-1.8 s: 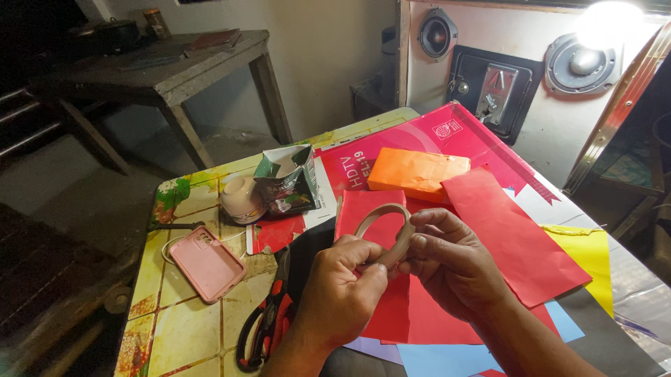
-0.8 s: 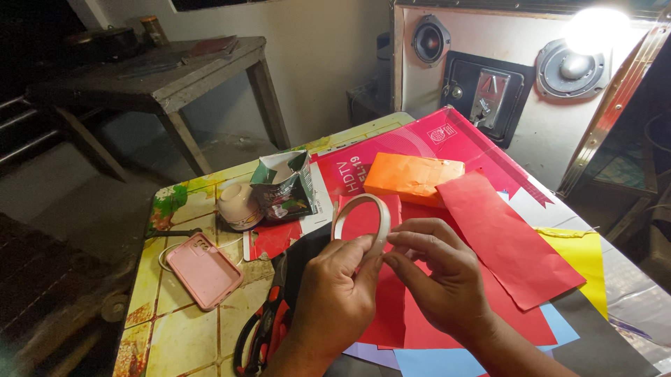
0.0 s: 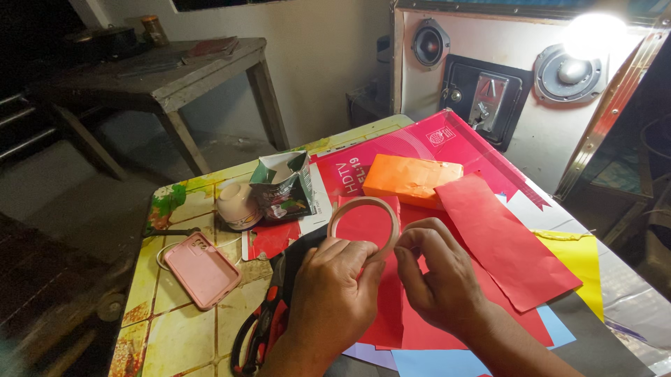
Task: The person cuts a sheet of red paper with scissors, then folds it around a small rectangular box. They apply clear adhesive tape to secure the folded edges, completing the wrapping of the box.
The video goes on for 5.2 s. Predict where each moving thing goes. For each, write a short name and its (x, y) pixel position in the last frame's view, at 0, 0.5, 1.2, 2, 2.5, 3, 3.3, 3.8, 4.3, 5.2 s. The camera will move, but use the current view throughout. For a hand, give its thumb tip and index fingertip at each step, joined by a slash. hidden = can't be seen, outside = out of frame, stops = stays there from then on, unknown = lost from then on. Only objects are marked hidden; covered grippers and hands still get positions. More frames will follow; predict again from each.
red and black scissors: (267, 316) (267, 316) hidden hidden (281, 310) (281, 320) (279, 305) (311, 309) (392, 336) (387, 309)
left hand: (381, 263)/(374, 258) (381, 247)/(353, 253) (367, 244)/(347, 239) (354, 263)/(346, 255) (292, 309)/(277, 299) (275, 335)/(267, 307) (272, 318)/(266, 294) (316, 304)/(322, 269) (383, 322)/(400, 332) (383, 296)/(400, 309)
right hand: (402, 250)/(406, 245) (415, 251)/(412, 248) (439, 225)/(437, 233) (441, 235)/(435, 239) (443, 232)/(435, 236) (442, 227)/(441, 234) (440, 227)/(441, 236) (445, 227)/(443, 232) (444, 226)/(436, 227) (445, 225)/(441, 230)

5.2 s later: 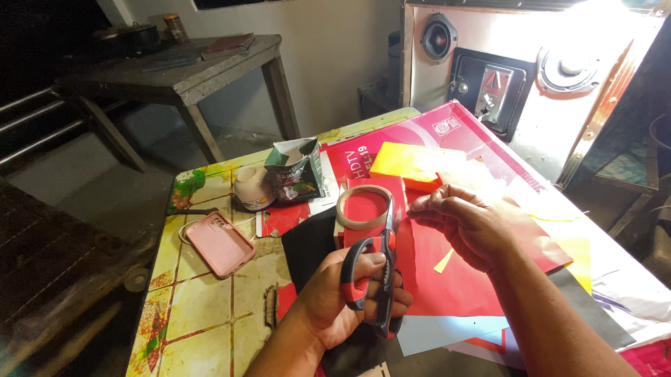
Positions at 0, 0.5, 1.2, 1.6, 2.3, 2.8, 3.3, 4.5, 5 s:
roll of clear tape: (364, 206) (364, 206) (344, 204) (334, 210) (313, 220) stops
red and black scissors: (380, 264) (378, 262) (346, 261) (322, 243) (297, 263) (297, 252) hidden (294, 263) (294, 263)
piece of clear tape: hidden hidden (406, 213) (405, 215) (405, 215) (404, 225) (414, 227) stops
left hand: (377, 255)/(393, 270) (384, 264)/(391, 275) (350, 256)/(357, 269) (327, 244)/(329, 245) (306, 276)/(290, 273) (294, 268)/(291, 265) (313, 243)/(310, 249) (409, 221)/(414, 218) (410, 221)/(417, 220)
right hand: (438, 201)/(433, 206) (439, 201)/(436, 205) (444, 198)/(440, 204) (446, 196)/(439, 201) (447, 197)/(440, 202) (446, 202)/(443, 211) (445, 208)/(438, 211) (457, 209)/(445, 214) (456, 210)/(446, 215)

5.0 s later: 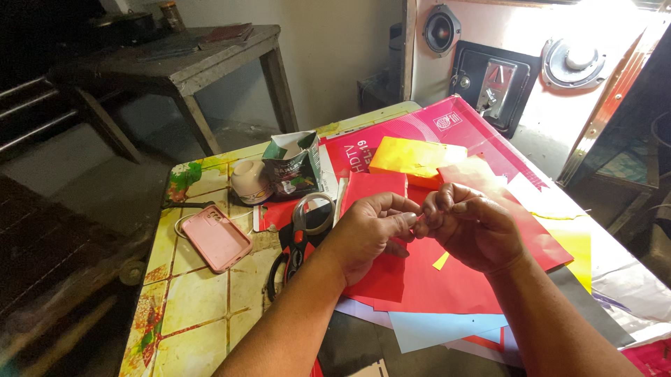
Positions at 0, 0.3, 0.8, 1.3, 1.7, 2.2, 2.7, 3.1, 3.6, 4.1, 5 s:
red paper folded around a small box: (373, 237) (373, 237) (373, 237) (373, 237) (373, 237) (373, 237) (373, 237) (373, 237) (373, 237) (373, 237) (358, 223)
piece of clear tape: (418, 220) (419, 218) (423, 220) (420, 218) (419, 219) (419, 220) (425, 221) (414, 217) (410, 209) (364, 184) (340, 184)
left hand: (412, 215)/(419, 215) (414, 212)/(420, 219) (416, 215)/(421, 219) (412, 215)/(422, 219) (414, 216)/(418, 218) (414, 216)/(423, 221) (421, 223)/(408, 215) (414, 216)/(399, 210) (410, 207)/(400, 212) (364, 183)/(364, 187) (346, 216)/(344, 202)
right hand: (460, 205)/(449, 210) (460, 203)/(449, 209) (461, 205)/(449, 209) (464, 204)/(453, 211) (462, 206)/(453, 210) (460, 205)/(451, 210) (451, 204)/(446, 203) (438, 208)/(435, 210) (429, 212)/(415, 202) (431, 204)/(423, 187) (376, 249)/(378, 205)

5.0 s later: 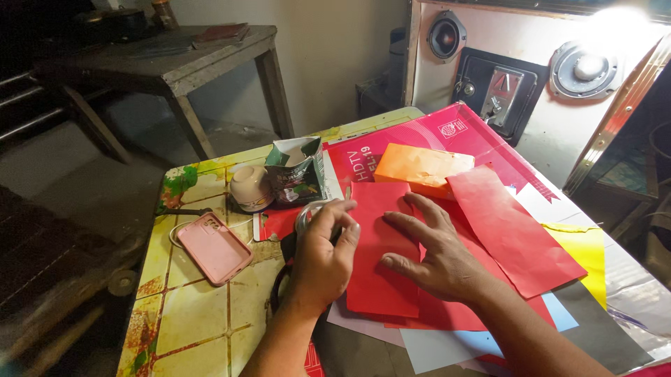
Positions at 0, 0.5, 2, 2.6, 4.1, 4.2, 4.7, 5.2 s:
red paper folded around a small box: (382, 249) (379, 249) (380, 250) (393, 248) (396, 252) stops
piece of clear tape: (348, 195) (351, 217) (351, 221) (348, 228) (379, 233) (380, 231) (387, 230) (391, 231)
left hand: (354, 229)/(352, 214) (351, 229)/(345, 229) (340, 220)/(342, 224) (342, 227)/(344, 233) (365, 227)/(363, 229) (365, 227)/(365, 229) (361, 236)/(372, 232) (376, 238)/(377, 225)
right hand: (385, 264)/(387, 217) (390, 255)/(391, 209) (388, 241)/(390, 215) (403, 232)/(405, 197) (396, 245)/(396, 237) (398, 243)/(398, 234) (406, 231)/(408, 219) (408, 233)/(409, 221)

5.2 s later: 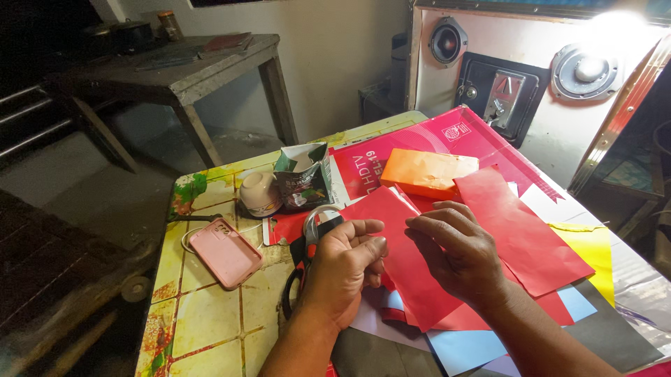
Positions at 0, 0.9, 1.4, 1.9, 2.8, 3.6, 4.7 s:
red paper folded around a small box: (404, 256) (402, 258) (392, 254) (359, 271) stops
piece of clear tape: (395, 234) (390, 244) (391, 235) (365, 230) (368, 254) (387, 261) (388, 265)
left hand: (380, 241)/(381, 228) (366, 238)/(370, 248) (364, 235)/(366, 227) (341, 233)/(343, 233) (348, 242)/(344, 241) (375, 261)/(372, 259) (372, 258)/(370, 258)
right hand: (412, 234)/(412, 223) (406, 260)/(403, 228) (398, 256)/(409, 225) (399, 254)/(392, 223) (394, 257)/(389, 223) (404, 251)/(389, 222) (405, 251)/(391, 220)

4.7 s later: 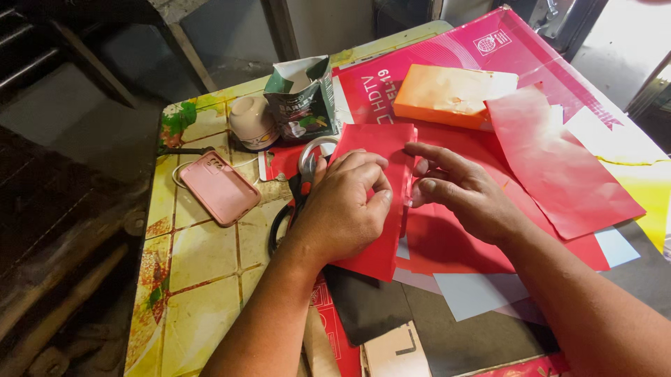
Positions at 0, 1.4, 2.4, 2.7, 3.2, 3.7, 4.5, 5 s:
left hand: (385, 191)/(382, 191) (392, 192)/(386, 194) (390, 187)/(386, 189) (390, 189)/(385, 190) (385, 190)/(381, 195) (384, 192)/(376, 197) (389, 197)/(378, 194) (376, 193)/(375, 177)
right hand: (423, 184)/(408, 149) (420, 186)/(405, 150) (421, 195)/(414, 193) (419, 194)/(418, 201) (420, 198)/(420, 205) stops

